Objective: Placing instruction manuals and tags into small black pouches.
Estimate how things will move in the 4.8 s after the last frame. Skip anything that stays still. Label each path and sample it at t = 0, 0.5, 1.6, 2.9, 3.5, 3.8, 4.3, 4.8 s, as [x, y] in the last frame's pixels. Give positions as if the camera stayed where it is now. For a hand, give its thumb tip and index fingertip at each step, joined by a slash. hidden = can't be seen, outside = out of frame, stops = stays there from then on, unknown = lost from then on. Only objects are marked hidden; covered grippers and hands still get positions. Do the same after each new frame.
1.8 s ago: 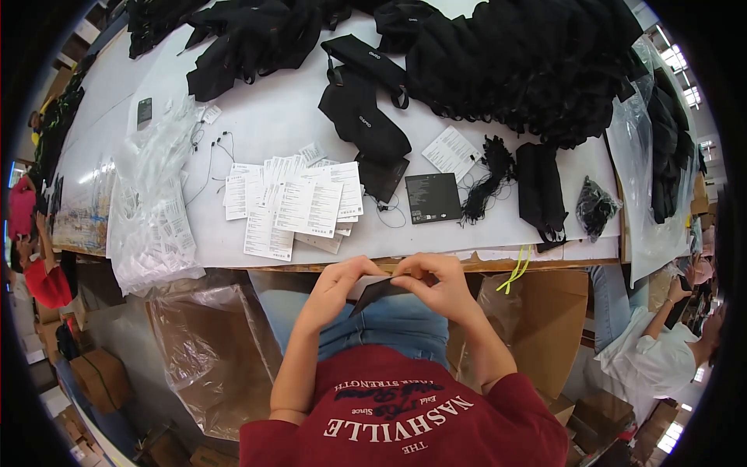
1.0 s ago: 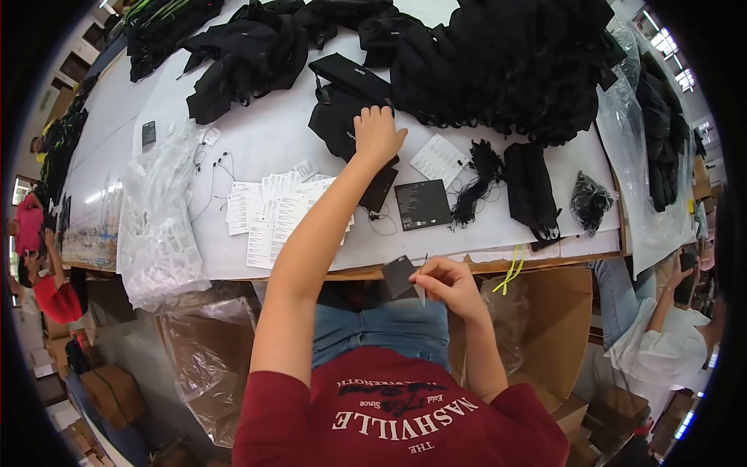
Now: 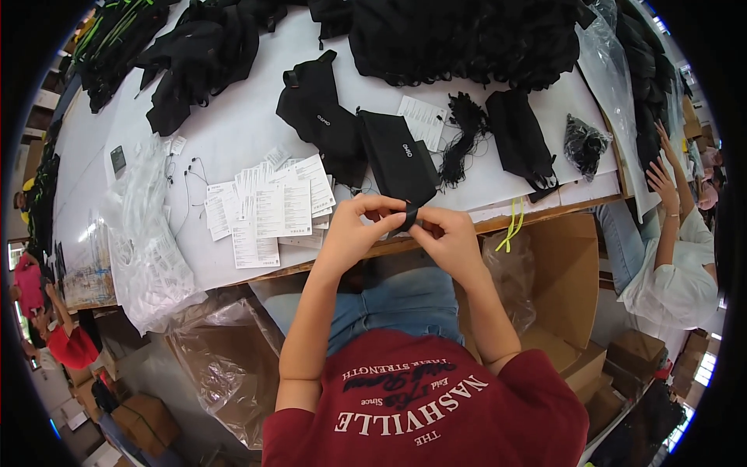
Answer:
black zippered pouch: [397, 158] [374, 172] [378, 175] [387, 178] [408, 211] [395, 217] [391, 241] [364, 241]
black and white tags on a string: hidden hidden [403, 256] hidden [437, 262] [432, 266] [423, 272] [406, 270]
left hand: [399, 216]/[401, 205] [357, 233]/[357, 231] [386, 257]/[381, 255] [436, 286]/[428, 282] [396, 229]/[407, 217] [389, 232]/[397, 217] [380, 248]/[388, 237] [353, 262]/[341, 262]
right hand: [413, 222]/[414, 219] [406, 243]/[410, 230] [393, 244]/[396, 244] [389, 198]/[401, 180] [440, 222]/[442, 212] [434, 219]/[435, 210] [432, 223]/[428, 207] [400, 266]/[398, 253]

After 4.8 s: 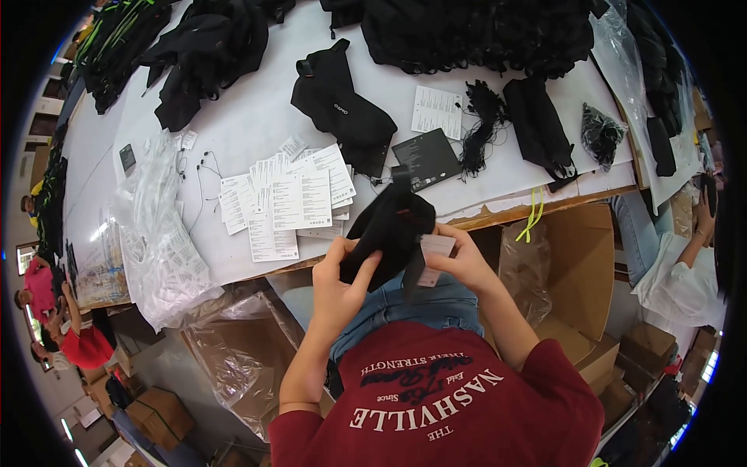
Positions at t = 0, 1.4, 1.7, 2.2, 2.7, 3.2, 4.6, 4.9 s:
black zippered pouch: [389, 233] [397, 306] [395, 302] [372, 269] [380, 300] [385, 266] [396, 251] [356, 237]
black and white tags on a string: [427, 262] [424, 216] [426, 197] [366, 260] hidden hidden hidden hidden
small white sachet: [292, 147] [292, 147] [292, 147] [292, 147] [292, 147] [289, 126] hidden hidden
left hand: [375, 254]/[362, 254] [385, 320]/[373, 314] [380, 318]/[369, 310] [374, 295]/[368, 283] [348, 255]/[349, 256] [299, 132]/[283, 129] [401, 260]/[395, 236] [352, 231]/[352, 210]
right hand: [422, 257]/[419, 244] [432, 198]/[423, 223] [432, 187]/[429, 207] [385, 270]/[403, 263] [407, 314]/[412, 299] [423, 280]/[424, 267] [427, 185]/[425, 177] [395, 253]/[400, 245]

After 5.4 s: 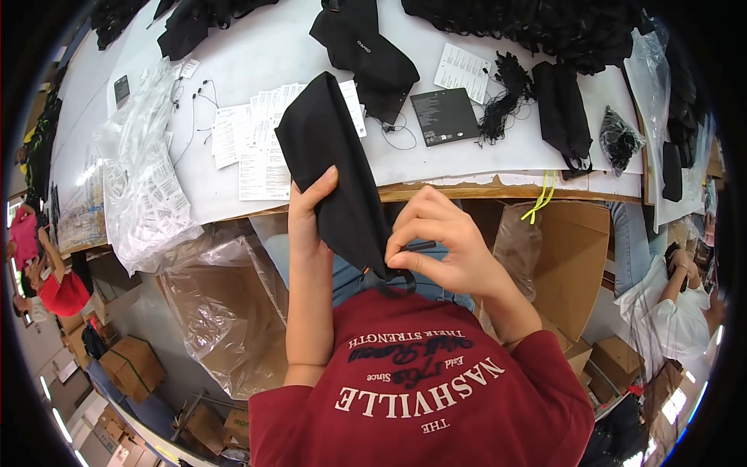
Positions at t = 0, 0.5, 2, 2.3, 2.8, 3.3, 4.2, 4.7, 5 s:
black zippered pouch: [335, 175] [353, 170] [370, 184] [385, 155] [386, 162] [378, 171] stops
left hand: [327, 170]/[330, 147] [311, 156]/[334, 143] [335, 161]/[352, 154] [376, 195]/[356, 167] [377, 204]/[370, 190] [369, 211]/[365, 202] stops
right hand: [390, 263]/[396, 253] [393, 218]/[377, 182] [390, 202]/[390, 187] [397, 194]/[398, 184] [393, 201]/[406, 195] [386, 209]/[398, 198] stops

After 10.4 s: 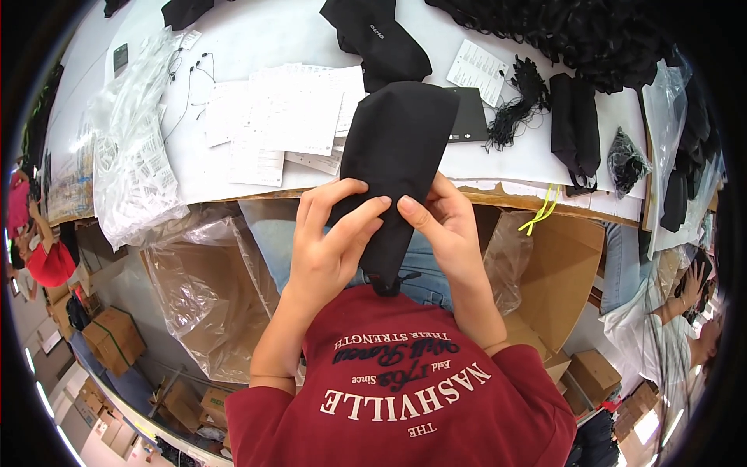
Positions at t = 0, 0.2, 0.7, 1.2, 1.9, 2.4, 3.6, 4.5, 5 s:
black zippered pouch: [393, 169] [392, 172] [386, 242] [385, 230] [425, 245] [414, 157] [363, 201] [373, 254] [372, 265]
left hand: [374, 222]/[382, 204] [370, 224]/[375, 209] [341, 236]/[366, 208] [351, 233]/[347, 193] [349, 247]/[356, 232] [388, 205]/[402, 158] [362, 261]/[309, 182] [383, 302]/[378, 239] [368, 266]/[357, 252]
right hand: [400, 204]/[393, 169] [402, 202]/[394, 170] [404, 226]/[374, 217] [426, 242]/[417, 200] [470, 219]/[471, 205] [412, 189]/[394, 208] [414, 235]/[381, 211] [399, 252]/[380, 252] [455, 251]/[422, 209]

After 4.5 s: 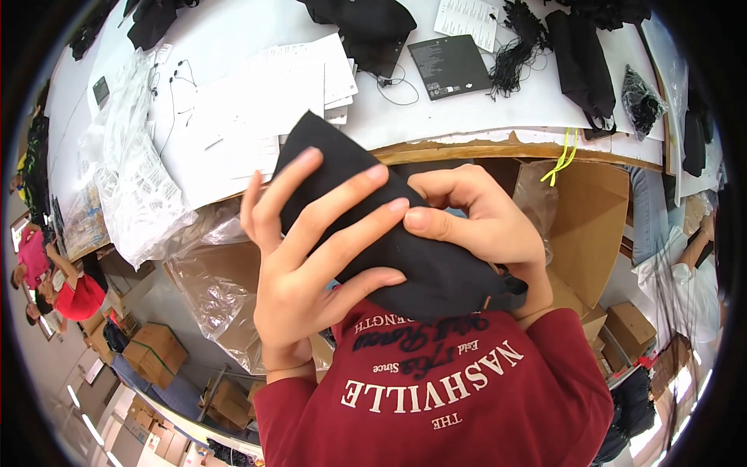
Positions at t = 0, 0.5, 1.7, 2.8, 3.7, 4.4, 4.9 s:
black zippered pouch: [379, 228] [382, 240] [382, 233] [387, 237] [362, 222] [378, 233] [372, 225]
left hand: [399, 279]/[382, 210] [379, 241]/[364, 228] [377, 253]/[375, 242] [383, 264]/[376, 250] [358, 252]/[348, 238] [360, 220]/[354, 207] [354, 216]/[353, 208]
right hand: [405, 222]/[387, 224] [466, 213]/[425, 170] [416, 245]/[418, 233] [418, 253]/[421, 241] [398, 244]/[407, 238] [385, 220]/[389, 212] [382, 223]/[391, 217]

